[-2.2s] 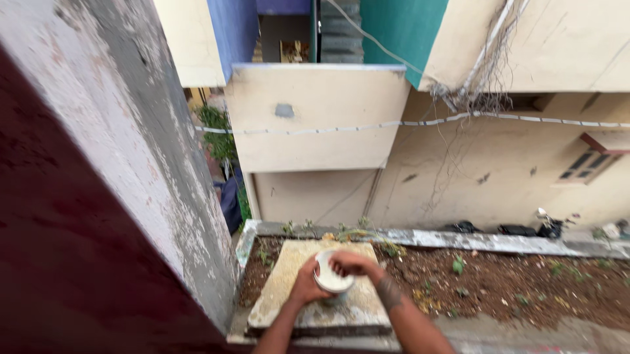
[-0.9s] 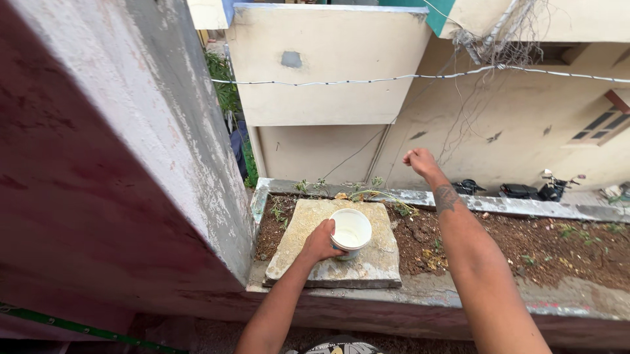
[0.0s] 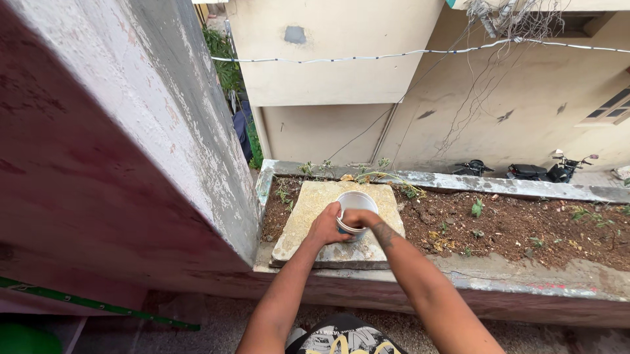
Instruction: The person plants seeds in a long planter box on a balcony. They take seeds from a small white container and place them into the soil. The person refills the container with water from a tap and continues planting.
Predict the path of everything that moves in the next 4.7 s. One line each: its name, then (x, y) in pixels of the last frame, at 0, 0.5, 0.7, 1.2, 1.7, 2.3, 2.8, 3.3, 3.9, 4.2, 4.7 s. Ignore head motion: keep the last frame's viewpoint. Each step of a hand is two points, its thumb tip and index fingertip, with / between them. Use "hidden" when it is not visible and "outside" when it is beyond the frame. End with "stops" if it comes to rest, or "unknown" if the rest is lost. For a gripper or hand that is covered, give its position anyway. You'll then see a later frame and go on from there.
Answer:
small white plastic container: (356, 213) (355, 215) (355, 216) (355, 220) (343, 219) (310, 233) (315, 241) (315, 243) (310, 243) stops
left hand: (350, 237)/(337, 213) (352, 241)/(337, 215) (353, 243)/(337, 217) (357, 243)/(339, 222) (350, 243)/(326, 229) (323, 254)/(298, 244) (327, 263)/(303, 251) (325, 265)/(302, 254) stops
right hand: (340, 230)/(342, 229) (371, 159)/(369, 169) (380, 157)/(377, 159) (357, 205)/(356, 207) (333, 240)/(337, 240) (304, 238)/(311, 241) (295, 161)/(295, 168) (299, 175)/(298, 177) (310, 260)/(313, 260) (313, 239)/(319, 239) (293, 158)/(292, 157)

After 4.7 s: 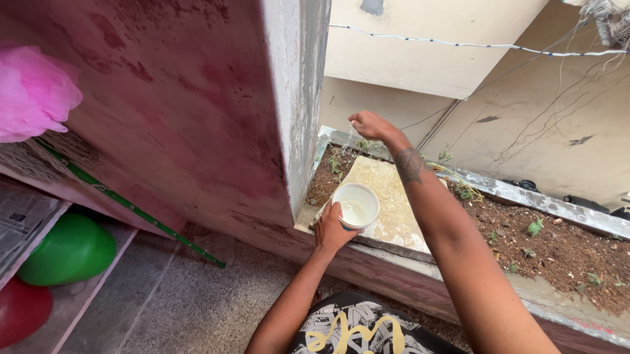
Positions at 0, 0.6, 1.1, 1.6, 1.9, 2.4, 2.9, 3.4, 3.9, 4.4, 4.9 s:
small white plastic container: (354, 206) (352, 205) (351, 206) (355, 203) (354, 204) (353, 208) (354, 207) (354, 206) (377, 203) (440, 237) (460, 258)
left hand: (361, 230)/(341, 214) (365, 232)/(340, 212) (363, 231)/(337, 207) (362, 227)/(340, 206) (362, 229)/(339, 207) (365, 233)/(340, 214) (364, 229)/(340, 208) (363, 228)/(340, 208) (382, 225)/(364, 210) (429, 258)/(433, 232) (451, 279)/(446, 255)
right hand: (352, 121)/(349, 121) (343, 217)/(347, 215) (342, 222)/(346, 224) (352, 128)/(354, 137) (353, 140)/(353, 149) (340, 221)/(344, 221) (348, 194)/(353, 200) (354, 153)/(358, 165) (358, 214)/(361, 206) (404, 238)/(407, 239) (422, 259)/(420, 261)

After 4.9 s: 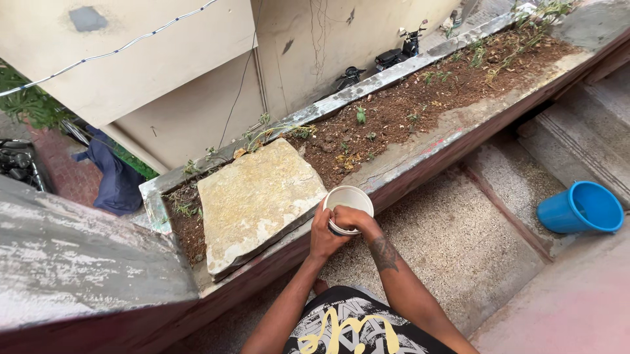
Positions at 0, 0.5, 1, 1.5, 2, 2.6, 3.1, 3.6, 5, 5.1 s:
small white plastic container: (348, 209) (345, 207) (345, 209) (344, 212) (342, 212) (342, 207) (358, 215) (361, 222) (377, 204) (380, 206)
left hand: (353, 232)/(337, 216) (361, 230)/(333, 216) (357, 230)/(335, 215) (351, 233)/(337, 212) (350, 231)/(336, 208) (349, 225)/(330, 209) (363, 239)/(350, 215) (366, 246)/(356, 218) (380, 225)/(371, 201) (382, 227)/(375, 201)
right hand: (333, 222)/(334, 223) (377, 120)/(373, 133) (364, 170)/(361, 173) (327, 227)/(328, 224) (334, 204)/(333, 207) (379, 140)/(373, 137) (340, 232)/(340, 228) (347, 229)/(350, 232) (352, 221)/(352, 219) (354, 220)/(356, 219)

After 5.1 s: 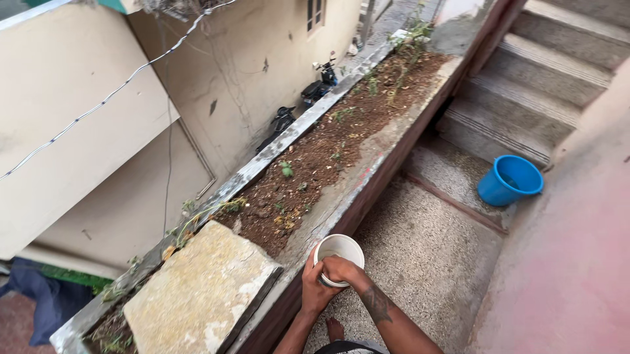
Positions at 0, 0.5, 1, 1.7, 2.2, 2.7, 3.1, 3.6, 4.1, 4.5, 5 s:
small white plastic container: (339, 260) (341, 252) (348, 247) (360, 242) (362, 221) (372, 234) (364, 234) (364, 236) (355, 241) (355, 248) (348, 271)
left hand: (347, 281)/(332, 256) (350, 273)/(333, 246) (356, 266)/(339, 241) (370, 261)/(354, 233) (371, 238)/(355, 215) (379, 259)/(368, 232) (373, 255)/(360, 231) (375, 258)/(359, 230) (367, 261)/(350, 238) (365, 267)/(346, 243) (359, 293)/(340, 264)
right hand: (323, 273)/(326, 270) (362, 200)/(357, 205) (345, 230)/(345, 234) (352, 213)/(351, 220) (376, 165)/(371, 172) (350, 252)/(350, 251) (401, 132)/(401, 119) (353, 254)/(350, 250) (359, 206)/(357, 207) (359, 194)/(359, 203) (334, 294)/(332, 291)

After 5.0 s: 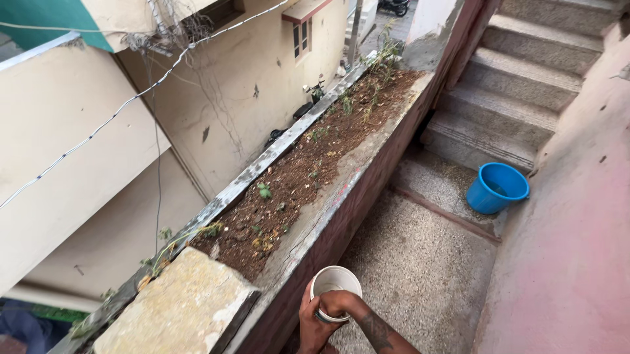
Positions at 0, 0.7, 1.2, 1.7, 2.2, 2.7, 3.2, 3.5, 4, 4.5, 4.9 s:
small white plastic container: (336, 292) (315, 305) (315, 301) (314, 297) (324, 293) (335, 290) (336, 294) (331, 294) (330, 294) (331, 290) (337, 285)
left hand: (347, 314)/(328, 285) (332, 326)/(308, 298) (328, 322)/(307, 297) (330, 319)/(308, 292) (339, 314)/(319, 287) (347, 310)/(328, 287) (349, 317)/(330, 288) (346, 315)/(327, 292) (343, 318)/(325, 289) (345, 309)/(325, 285) (349, 310)/(330, 279)
right hand: (327, 317)/(326, 314) (315, 308)/(308, 305) (306, 290)/(315, 296) (316, 292)/(312, 289) (325, 300)/(321, 300) (337, 248)/(340, 248) (328, 292)/(333, 298) (364, 151)/(364, 150) (320, 310)/(321, 309) (360, 158)/(362, 164) (327, 304)/(327, 303)

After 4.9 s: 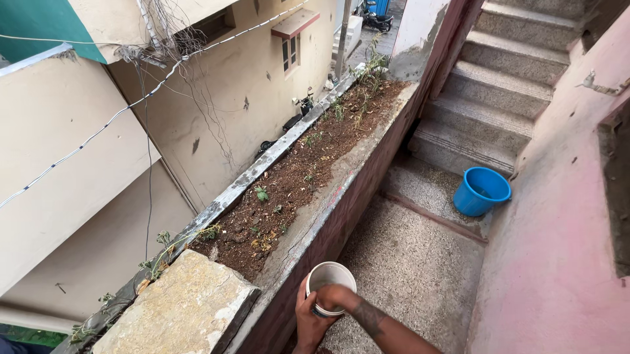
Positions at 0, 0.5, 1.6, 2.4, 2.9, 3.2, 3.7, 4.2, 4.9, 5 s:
small white plastic container: (331, 288) (327, 291) (323, 286) (338, 271) (333, 261) (336, 264) (329, 269) (306, 293) (287, 330) (283, 333)
left hand: (343, 312)/(323, 283) (341, 312)/(322, 288) (335, 305)/(317, 282) (348, 293)/(334, 270) (339, 279)/(324, 260) (345, 283)/(331, 265) (340, 289)/(324, 268) (319, 310)/(298, 290) (306, 347)/(277, 329) (302, 350)/(272, 333)
right hand: (321, 310)/(320, 311) (334, 202)/(332, 199) (328, 244)/(326, 245) (329, 299)/(327, 297) (352, 152)/(352, 142) (330, 279)/(328, 271) (317, 279)/(321, 284) (295, 279)/(296, 281) (268, 293)/(268, 297) (278, 231)/(275, 246)

